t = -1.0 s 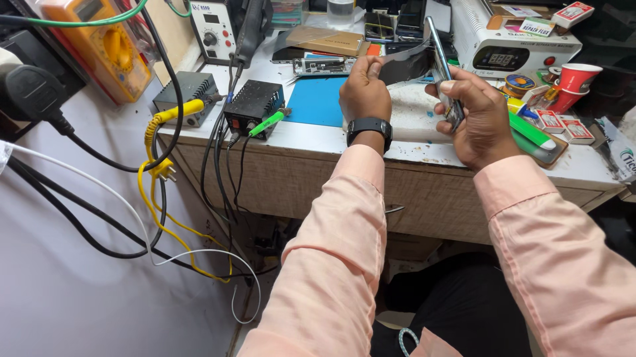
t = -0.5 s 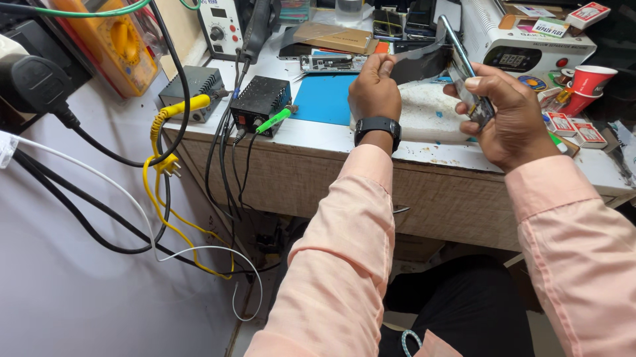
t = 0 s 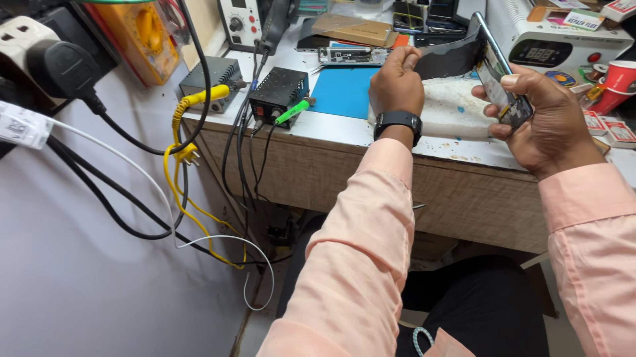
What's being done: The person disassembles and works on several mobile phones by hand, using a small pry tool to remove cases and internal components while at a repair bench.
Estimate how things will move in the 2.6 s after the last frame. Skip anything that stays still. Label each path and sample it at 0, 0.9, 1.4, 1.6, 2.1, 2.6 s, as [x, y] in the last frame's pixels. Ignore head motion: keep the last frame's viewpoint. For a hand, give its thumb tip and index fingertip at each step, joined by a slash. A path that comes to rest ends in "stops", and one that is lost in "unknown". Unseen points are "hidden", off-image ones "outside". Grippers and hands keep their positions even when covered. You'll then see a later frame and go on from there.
smartphone with exposed battery and internals: [500, 75] [579, 66] [538, 57] [531, 46] [492, 34] [487, 46]
translucent gray phone back cover: [447, 58] [442, 35] [448, 35] [433, 34] [418, 25] [407, 41]
left hand: [414, 54]/[418, 53] [400, 54]/[405, 51] [409, 61]/[411, 55] [402, 54]/[405, 45] [398, 62]/[398, 38] [379, 63]/[377, 41]
right hand: [511, 80]/[490, 64] [605, 72]/[571, 57] [563, 65]/[528, 59] [560, 37]/[516, 31] [520, 32]/[476, 29] [503, 39]/[466, 42]

